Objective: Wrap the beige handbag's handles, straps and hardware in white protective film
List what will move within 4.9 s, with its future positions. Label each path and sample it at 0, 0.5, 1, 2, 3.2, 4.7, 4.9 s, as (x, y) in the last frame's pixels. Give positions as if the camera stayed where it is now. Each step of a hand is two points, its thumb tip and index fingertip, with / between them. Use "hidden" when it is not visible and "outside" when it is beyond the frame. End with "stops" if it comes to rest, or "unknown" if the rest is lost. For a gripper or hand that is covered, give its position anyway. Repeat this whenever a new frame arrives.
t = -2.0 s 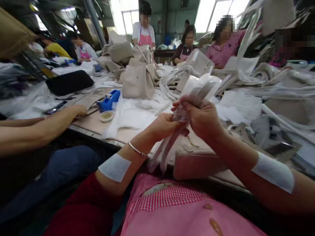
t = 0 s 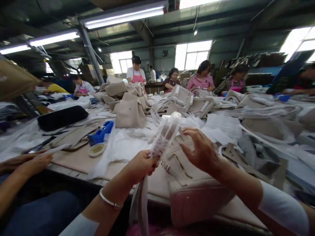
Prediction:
beige handbag with gold zipper: (197, 184) (205, 174) (196, 167) (187, 160) (193, 181) (206, 181) (205, 183)
left hand: (164, 155)/(160, 161) (161, 114)/(154, 101) unknown
right hand: (179, 144)/(176, 137) (173, 107)/(168, 107) (192, 134)/(191, 125) (213, 150)/(216, 166) (223, 192)/(225, 172) (210, 135)/(211, 133) (213, 128)/(211, 129)

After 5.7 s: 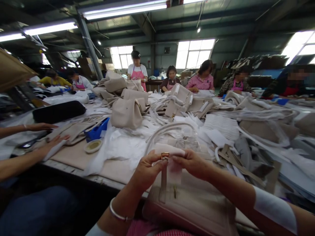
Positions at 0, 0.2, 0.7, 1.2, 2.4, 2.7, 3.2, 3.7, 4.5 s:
beige handbag with gold zipper: (192, 200) (191, 201) (191, 199) (192, 194) (196, 195) (195, 197) (197, 198) (195, 196) (197, 195)
small white protective film sheet: (172, 161) (172, 169) (170, 166) (169, 162) (171, 153) (171, 158) (174, 159) (174, 166) (176, 159)
left hand: (168, 162)/(171, 157) (167, 162)/(170, 156) (166, 158)/(149, 136) (168, 156)/(152, 131) (173, 154)/(173, 162) (175, 163)/(176, 164) (177, 163)/(177, 173) (174, 179)/(176, 180) (182, 161)/(180, 166)
right hand: (172, 161)/(169, 165) (168, 166)/(167, 171) (167, 151)/(169, 162) (165, 148)/(169, 156) (176, 156)/(172, 157) (174, 157)/(176, 160) (175, 157)/(175, 157) (178, 148)/(182, 156) (176, 151)/(185, 158)

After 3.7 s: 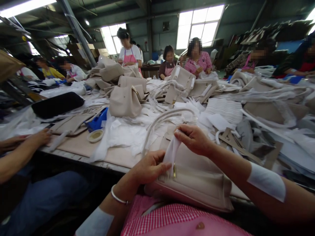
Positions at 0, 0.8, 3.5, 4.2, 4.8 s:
beige handbag with gold zipper: (192, 176) (193, 174) (198, 168) (191, 173) (186, 176)
small white protective film sheet: (172, 149) (174, 143) (179, 143) (183, 145) (178, 144)
left hand: (171, 162)/(174, 163) (179, 145)/(178, 150) (178, 149)/(177, 152) (172, 155)/(178, 144) (174, 149)/(175, 148)
right hand: (175, 132)/(180, 140) (174, 135)/(183, 141) (256, 146)/(256, 154) (181, 147)/(185, 157) (181, 149)/(184, 146)

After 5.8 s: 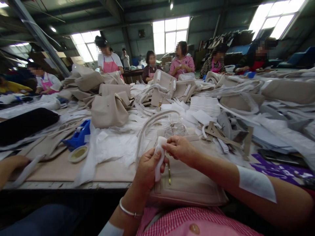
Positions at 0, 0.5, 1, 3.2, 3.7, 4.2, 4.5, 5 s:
beige handbag with gold zipper: (188, 177) (188, 179) (186, 175) (184, 168) (185, 176) (180, 178) stops
small white protective film sheet: (159, 156) (160, 161) (168, 153) (164, 140) (168, 138) stops
left hand: (161, 150)/(165, 154) (161, 151)/(167, 157) (166, 167)/(170, 174) (157, 153)/(157, 159) (159, 154)/(160, 159) (158, 154)/(154, 144) (158, 153)/(159, 158) (158, 153)/(161, 157)
right hand: (162, 145)/(166, 148) (165, 150)/(167, 153) (171, 144)/(172, 146) (235, 134)/(240, 144) (160, 149)/(164, 157) (160, 150)/(163, 158) (161, 154)/(160, 161) (164, 153)/(162, 158)

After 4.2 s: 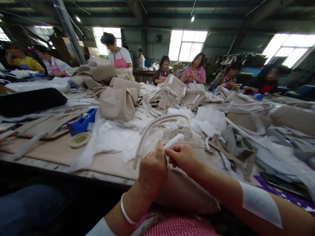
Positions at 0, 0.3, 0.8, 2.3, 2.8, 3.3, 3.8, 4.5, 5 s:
beige handbag with gold zipper: (183, 184) (182, 184) (181, 184) (167, 162) (173, 186) (187, 186) (184, 188) (185, 185) (183, 179)
small white protective film sheet: (173, 142) (174, 143) (174, 142) (163, 144) (160, 151) (159, 147) (157, 151) (162, 156) (161, 156)
left hand: (162, 155)/(160, 144) (162, 154)/(162, 158) (162, 153)/(165, 158) (161, 165)/(164, 163) (160, 167)/(165, 167) (160, 161)/(164, 165) (158, 166)/(165, 165) (83, 129)/(91, 121) (131, 132)/(131, 134)

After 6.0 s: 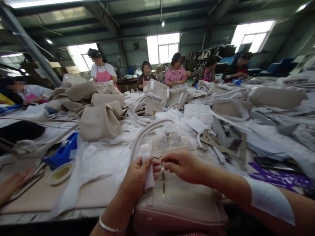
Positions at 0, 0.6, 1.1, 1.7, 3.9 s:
beige handbag with gold zipper: (178, 190) (176, 182) (184, 174) (164, 178) (160, 169)
small white protective film sheet: (147, 164) (148, 165) (154, 161) hidden hidden
left hand: (154, 157)/(154, 161) (151, 163)/(149, 156) (183, 185)/(184, 175) (185, 168)/(187, 181) (184, 168)/(184, 169)
right hand: (167, 164)/(164, 165) (190, 140)/(188, 143) (214, 176)/(210, 172) (196, 193)/(192, 188) (190, 127)/(191, 129)

